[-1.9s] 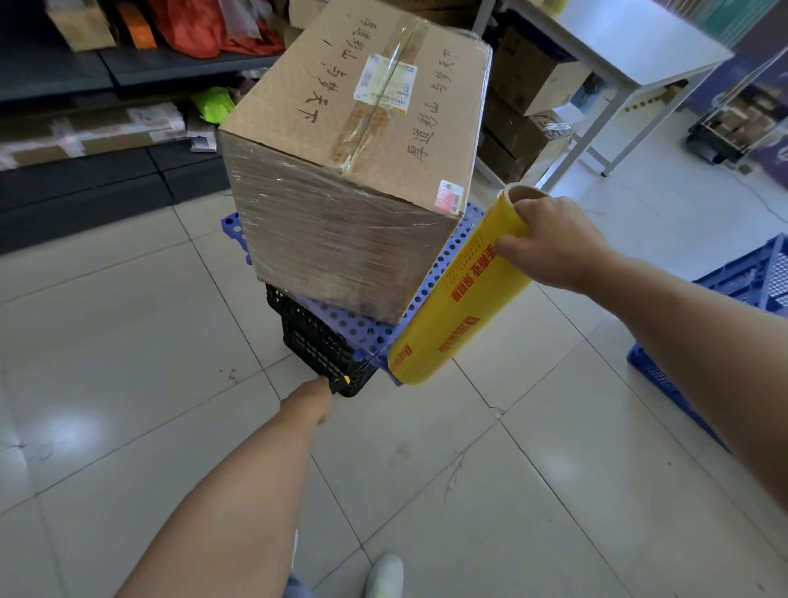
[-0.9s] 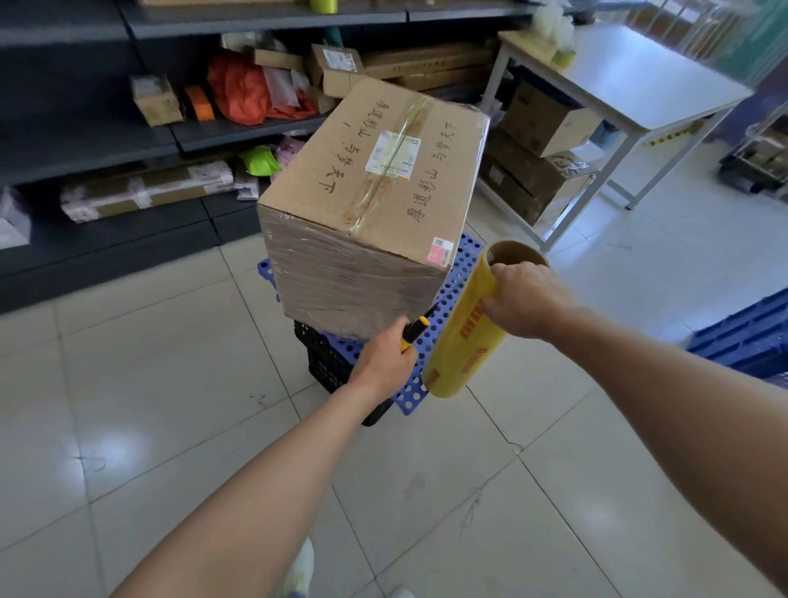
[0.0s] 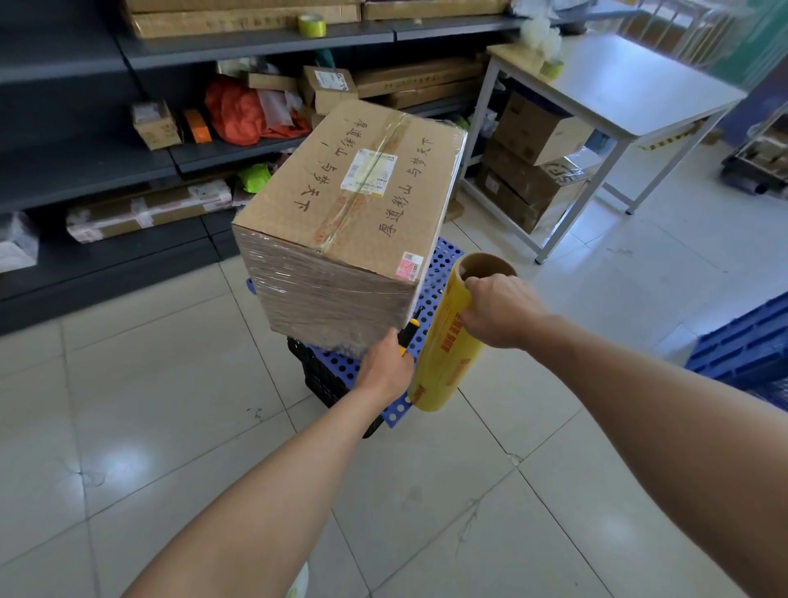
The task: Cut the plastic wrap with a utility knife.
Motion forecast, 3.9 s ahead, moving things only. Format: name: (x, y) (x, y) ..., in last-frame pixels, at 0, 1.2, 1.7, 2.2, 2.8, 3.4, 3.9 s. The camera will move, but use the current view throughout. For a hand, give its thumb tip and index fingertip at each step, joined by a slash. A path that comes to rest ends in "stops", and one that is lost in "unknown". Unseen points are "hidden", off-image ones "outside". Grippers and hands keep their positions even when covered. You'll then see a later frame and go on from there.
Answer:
yellow plastic wrap roll: (454, 335) (471, 329) (486, 327) (496, 293) (556, 283) (517, 218) (539, 109)
yellow and black utility knife: (406, 335) (390, 369) (391, 377) (403, 364) (427, 353) (460, 277) (461, 174)
left hand: (406, 349)/(407, 350) (371, 390)/(375, 381) (369, 404)/(372, 393) (395, 382)/(390, 369) (422, 368)/(412, 356) (466, 290)/(461, 288) (464, 162)/(460, 162)
right hand: (466, 304)/(474, 315) (490, 293)/(492, 303) (510, 287)/(512, 289) (514, 269)/(514, 269) (558, 260)/(566, 254) (526, 190)/(525, 186) (536, 73)/(534, 57)

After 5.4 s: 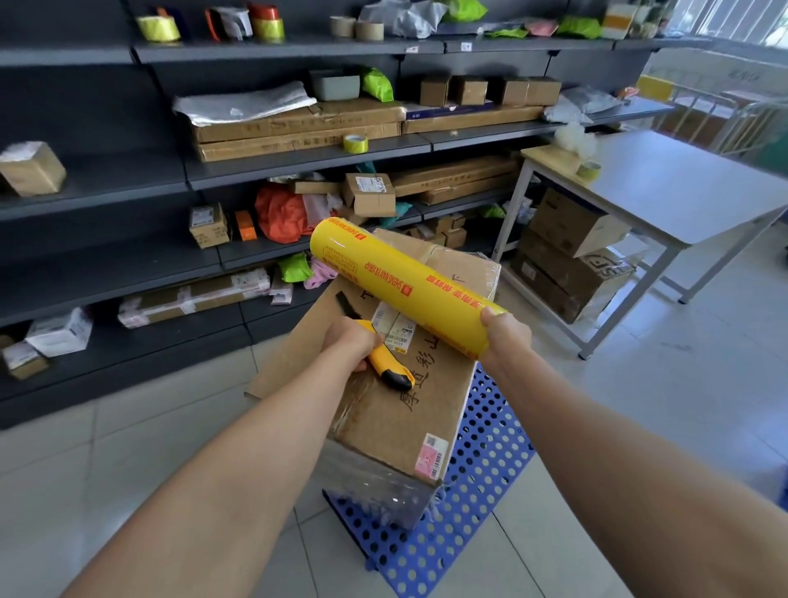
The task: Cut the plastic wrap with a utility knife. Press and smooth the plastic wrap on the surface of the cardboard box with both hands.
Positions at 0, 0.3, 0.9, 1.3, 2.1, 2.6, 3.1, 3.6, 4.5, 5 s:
yellow plastic wrap roll: (406, 286) (401, 290) (388, 296) (386, 297) stops
left hand: (387, 335)/(365, 334) (382, 333)/(356, 333) (395, 323)/(390, 314) (370, 343)/(378, 327) (375, 414)/(382, 395) (378, 554)/(389, 519) (338, 536)/(361, 511) (368, 494)/(387, 487) (391, 479)/(406, 470) (378, 497)/(382, 492)
right hand: (481, 310)/(491, 323) (462, 321)/(482, 330) (450, 323)/(457, 298) (425, 340)/(428, 303) (419, 417)/(428, 377) (446, 565)/(458, 503) (399, 565)/(425, 521) (392, 522)/(440, 485) (405, 491)/(447, 467) (405, 498)/(443, 474)

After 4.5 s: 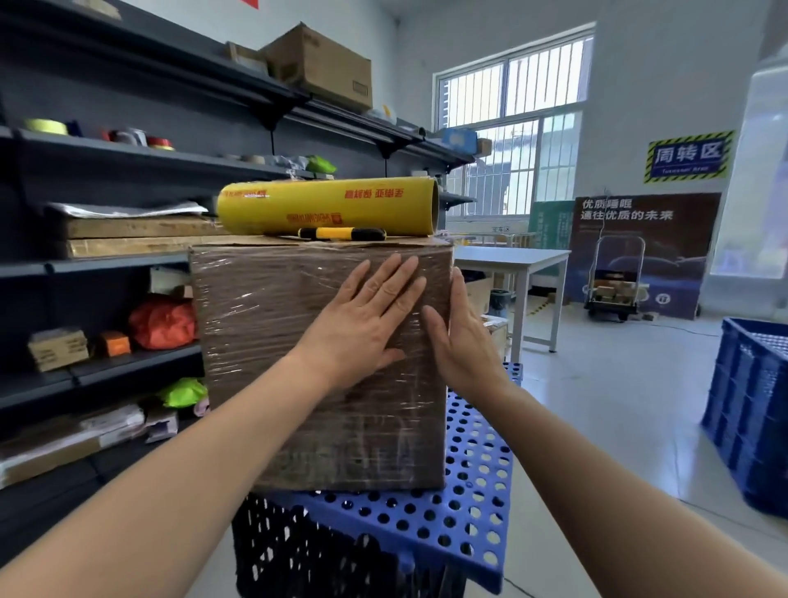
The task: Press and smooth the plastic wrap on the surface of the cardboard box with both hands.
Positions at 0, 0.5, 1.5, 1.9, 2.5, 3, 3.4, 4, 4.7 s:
left hand: (396, 349)/(413, 271) (388, 389)/(396, 320) (354, 437)/(358, 375) (307, 450)/(357, 423) (305, 457)/(332, 412) (345, 337)/(318, 279) (352, 324)/(329, 267) (363, 317)/(338, 258) (359, 373)/(326, 321)
right hand: (421, 306)/(452, 261) (422, 354)/(450, 315) (394, 446)/(389, 384) (438, 472)/(384, 442) (421, 463)/(372, 430) (367, 329)/(413, 268) (383, 317)/(437, 261) (400, 298)/(434, 279) (399, 370)/(436, 348)

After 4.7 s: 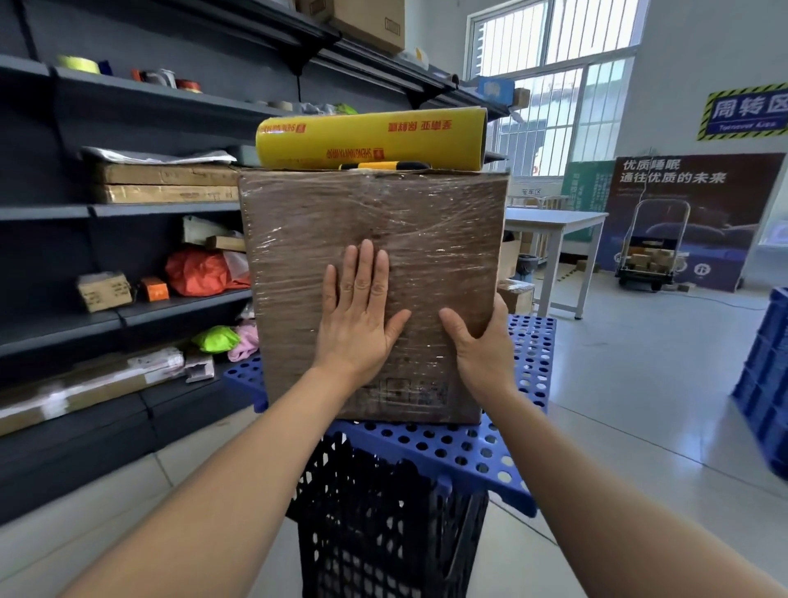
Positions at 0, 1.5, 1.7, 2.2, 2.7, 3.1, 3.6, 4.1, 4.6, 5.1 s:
left hand: (405, 307)/(374, 251) (379, 399)/(359, 333) (375, 391)/(352, 327) (345, 371)/(315, 314) (325, 367)/(285, 314) (328, 379)/(256, 335) (343, 356)/(268, 306) (417, 261)/(402, 200) (414, 235)/(386, 167) (428, 317)/(403, 257)
right hand: (444, 306)/(480, 288) (434, 417)/(432, 341) (407, 394)/(415, 320) (380, 392)/(381, 321) (357, 374)/(347, 319) (375, 407)/(348, 350) (385, 355)/(398, 290) (445, 230)/(503, 190) (464, 206)/(481, 203) (453, 295)/(479, 270)

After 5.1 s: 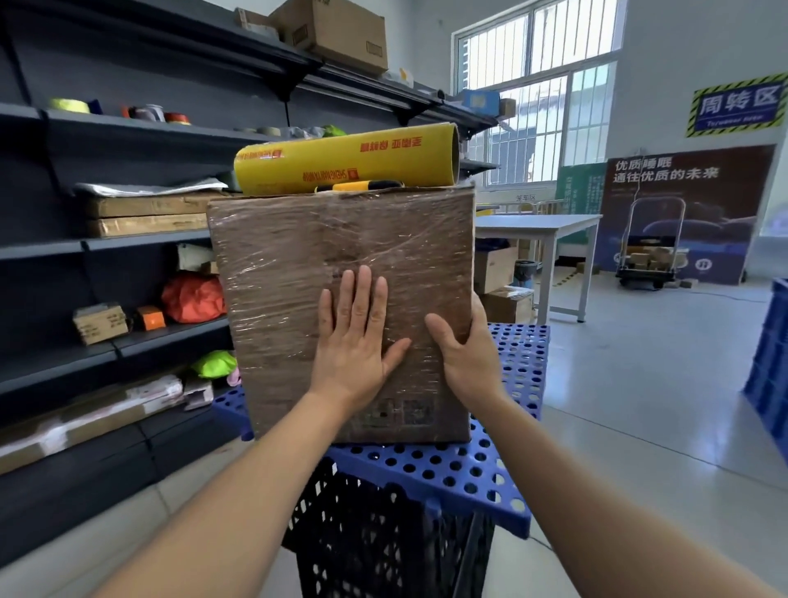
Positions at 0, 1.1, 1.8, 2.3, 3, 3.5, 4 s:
left hand: (406, 335)/(376, 276) (346, 411)/(333, 358) (327, 408)/(298, 351) (322, 373)/(278, 323) (304, 331)/(252, 288) (302, 335)/(236, 298) (315, 407)/(250, 365)
right hand: (429, 311)/(457, 284) (414, 419)/(389, 366) (382, 408)/(369, 341) (364, 382)/(374, 315) (349, 323)/(374, 263) (334, 346)/(357, 283) (358, 404)/(360, 333)

